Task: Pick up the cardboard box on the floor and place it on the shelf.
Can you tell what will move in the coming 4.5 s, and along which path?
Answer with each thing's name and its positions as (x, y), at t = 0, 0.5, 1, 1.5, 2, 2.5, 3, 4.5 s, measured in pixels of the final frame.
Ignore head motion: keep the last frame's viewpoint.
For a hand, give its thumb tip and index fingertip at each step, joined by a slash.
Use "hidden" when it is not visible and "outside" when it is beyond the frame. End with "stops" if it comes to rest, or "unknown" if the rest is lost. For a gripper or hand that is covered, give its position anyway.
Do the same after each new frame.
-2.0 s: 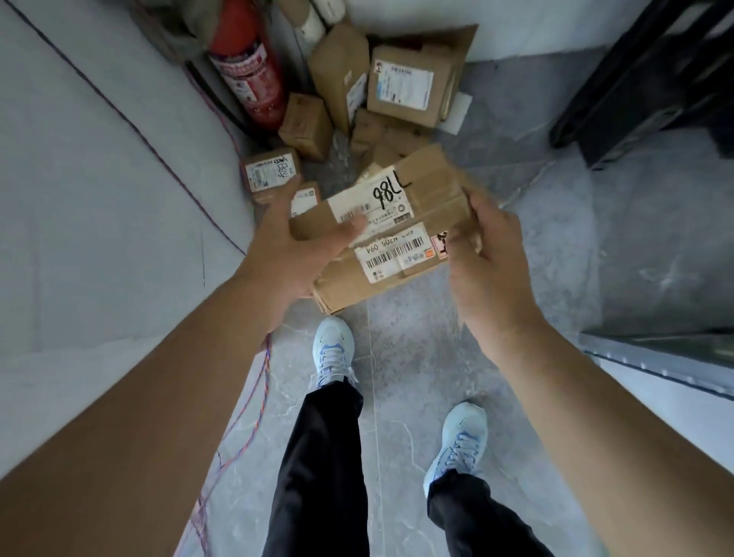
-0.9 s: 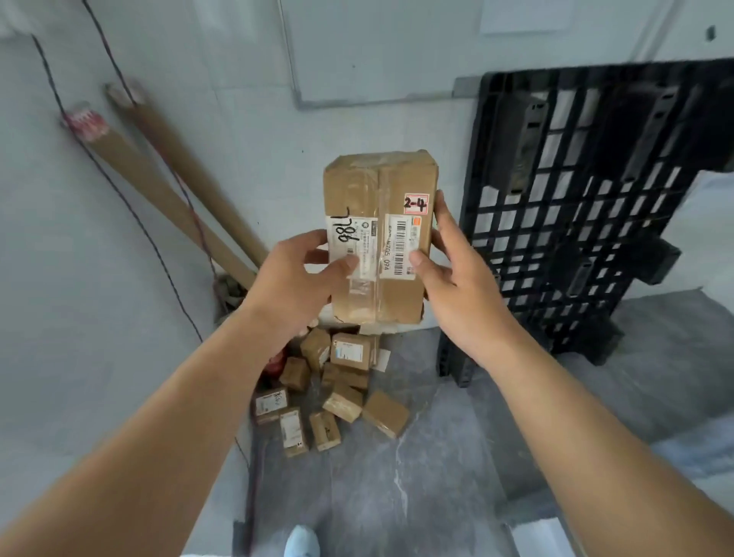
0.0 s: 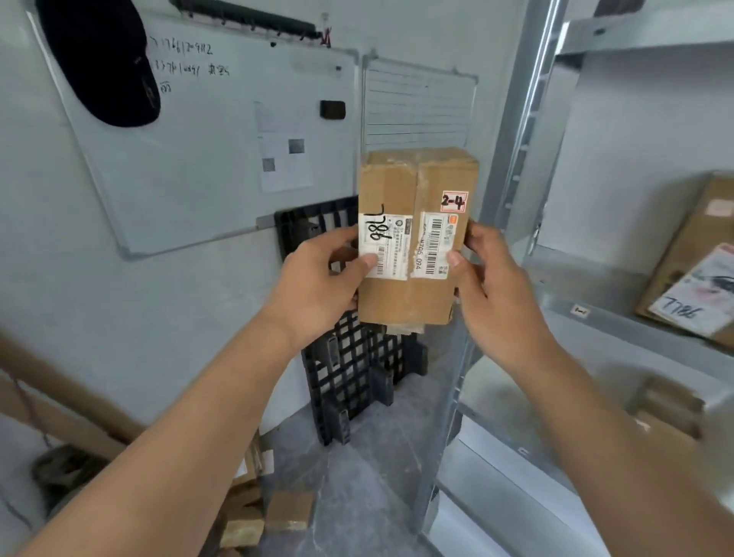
taped cardboard box marked 2-4: (413, 239) outside outside hidden hidden hidden hidden hidden
left hand: (368, 254)/(373, 228) (680, 235)/(684, 202) outside unknown
right hand: (453, 253)/(455, 225) outside outside unknown

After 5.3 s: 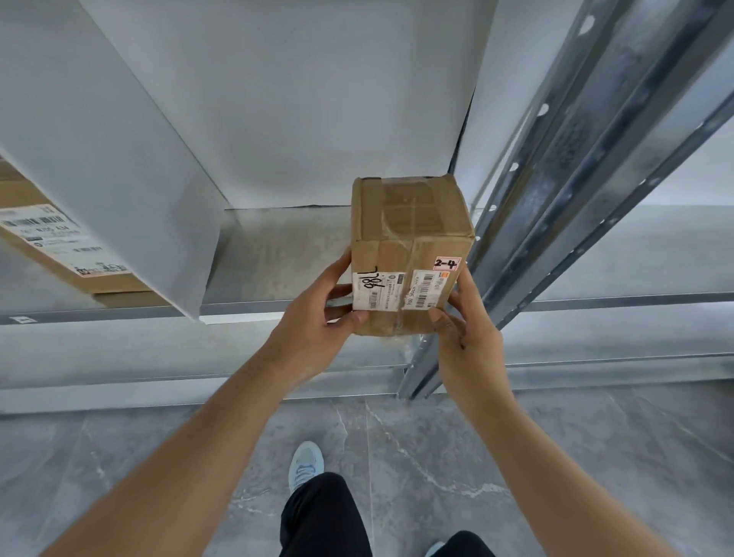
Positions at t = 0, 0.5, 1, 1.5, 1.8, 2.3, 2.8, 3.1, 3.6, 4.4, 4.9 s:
taped cardboard box marked 2-4: (407, 256) (399, 227) (400, 207) (401, 202) (402, 201) (400, 209) (400, 209) (400, 209) hidden hidden hidden
left hand: (365, 313)/(355, 254) (362, 287)/(349, 229) (365, 262)/(353, 206) (365, 262)/(347, 206) (364, 262)/(347, 205) (339, 272)/(334, 242) outside unknown
right hand: (442, 315)/(454, 254) (440, 285)/(427, 251) (443, 287)/(432, 234) (434, 291)/(439, 231) (430, 290)/(443, 232) (390, 293)/(405, 257) outside unknown

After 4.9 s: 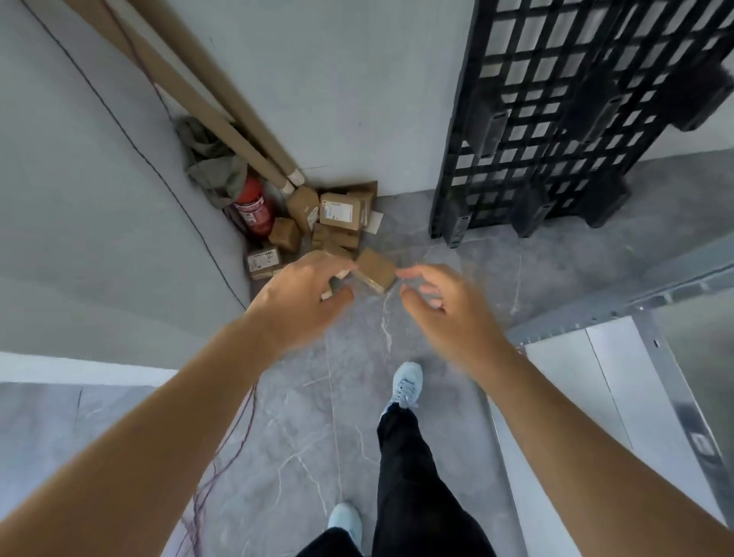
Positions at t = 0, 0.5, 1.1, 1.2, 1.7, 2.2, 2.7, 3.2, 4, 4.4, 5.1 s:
flat cardboard box with blue-and-white label marked 1-1: (375, 270) (375, 270) (375, 270) (375, 270) (377, 264) (387, 241) (401, 201) (421, 102) outside hidden hidden
left hand: (345, 287)/(358, 268) (377, 217)/(377, 217) (366, 244)/(368, 244) (366, 247)/(369, 247) (374, 246)/(373, 242) (373, 223)/(372, 223) (379, 178)/(372, 181) (390, 82)/(392, 64) outside unknown
right hand: (405, 287)/(397, 272) (397, 208)/(394, 209) (384, 254)/(382, 256) (383, 257)/(382, 260) (389, 258)/(393, 265) (404, 236)/(405, 245) (427, 201)/(428, 212) (436, 126)/(449, 130) outside unknown

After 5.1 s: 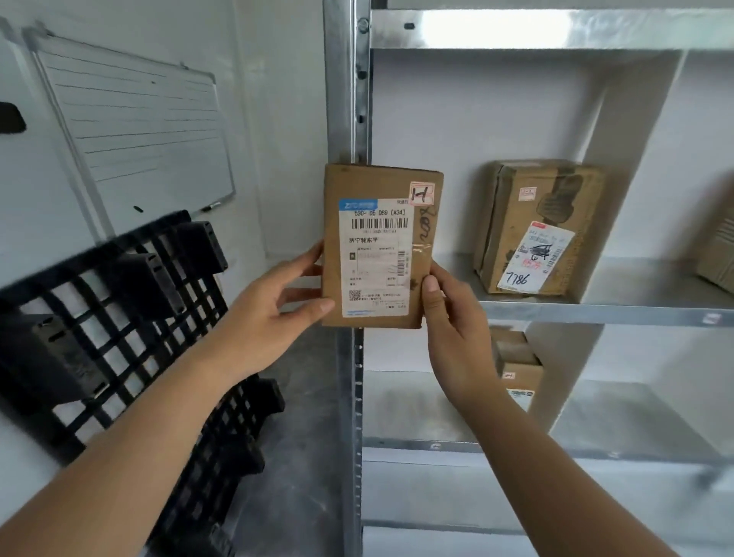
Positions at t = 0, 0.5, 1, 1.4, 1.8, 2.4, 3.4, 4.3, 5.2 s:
flat cardboard box with blue-and-white label marked 1-1: (380, 246) (455, 252) (451, 259) (444, 251) (440, 243) (438, 236) (468, 242) hidden hidden
left hand: (329, 302)/(326, 241) (406, 298)/(405, 247) (412, 302)/(408, 263) (409, 289)/(411, 257) (408, 278)/(412, 251) (407, 273)/(408, 247) (405, 311)/(393, 283) outside outside
right hand: (433, 276)/(422, 255) (496, 282)/(486, 262) (493, 282)/(484, 264) (481, 274)/(474, 259) (475, 265)/(466, 272) (470, 259)/(463, 267) (430, 312)/(422, 283) outside outside

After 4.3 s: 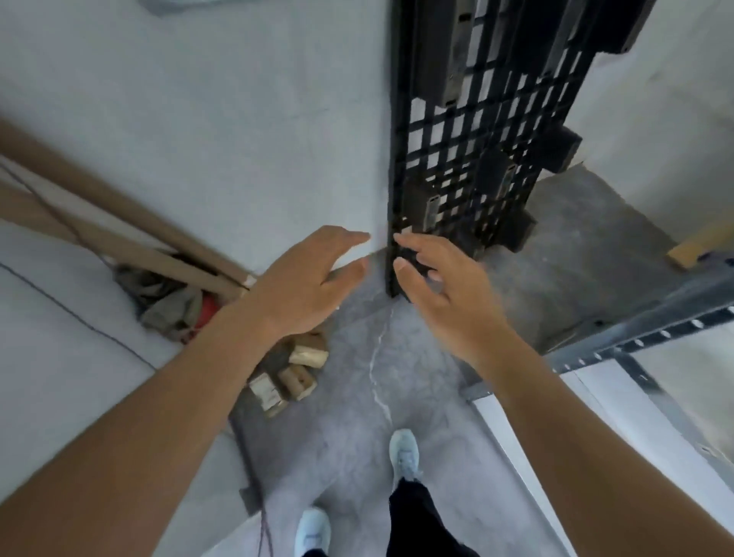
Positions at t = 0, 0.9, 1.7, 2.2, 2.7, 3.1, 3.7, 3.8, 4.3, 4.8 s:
small cardboard box with large white label and red sticker: (307, 349) (307, 349) (315, 346) (321, 334) (338, 310) (357, 266) (376, 185) (379, 175) outside hidden
left hand: (362, 258)/(369, 233) (302, 329)/(299, 322) (300, 340)/(299, 345) (300, 332)/(302, 338) (318, 306)/(319, 306) (329, 270)/(328, 259) (327, 184)/(319, 149) (330, 155)/(307, 115) outside unknown
right hand: (402, 258)/(396, 234) (316, 326)/(313, 322) (324, 340)/(333, 339) (338, 326)/(336, 332) (359, 297)/(360, 309) (381, 263)/(386, 260) (415, 209)/(419, 178) (426, 199)/(431, 160) outside unknown

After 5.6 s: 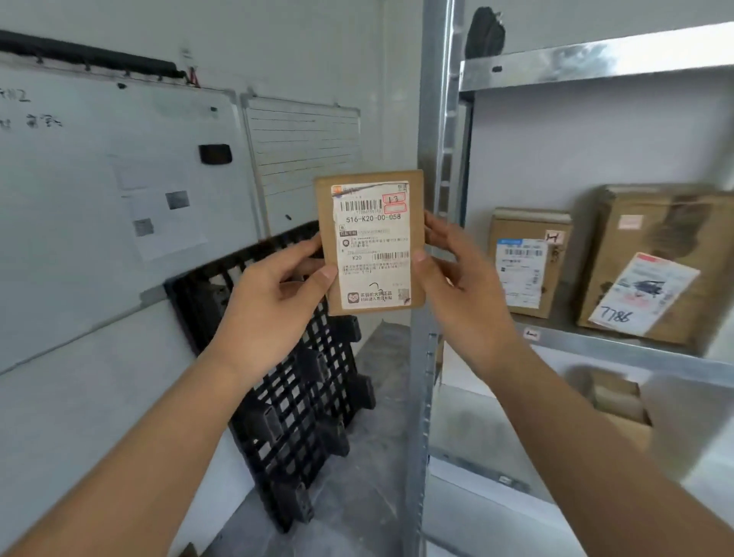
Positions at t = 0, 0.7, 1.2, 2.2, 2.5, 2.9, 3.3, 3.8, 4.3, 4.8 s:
small cardboard box with large white label and red sticker: (372, 242) outside hidden hidden hidden hidden hidden outside hidden hidden
left hand: (326, 271)/(327, 236) outside outside unknown
right hand: (420, 249)/(420, 210) outside unknown

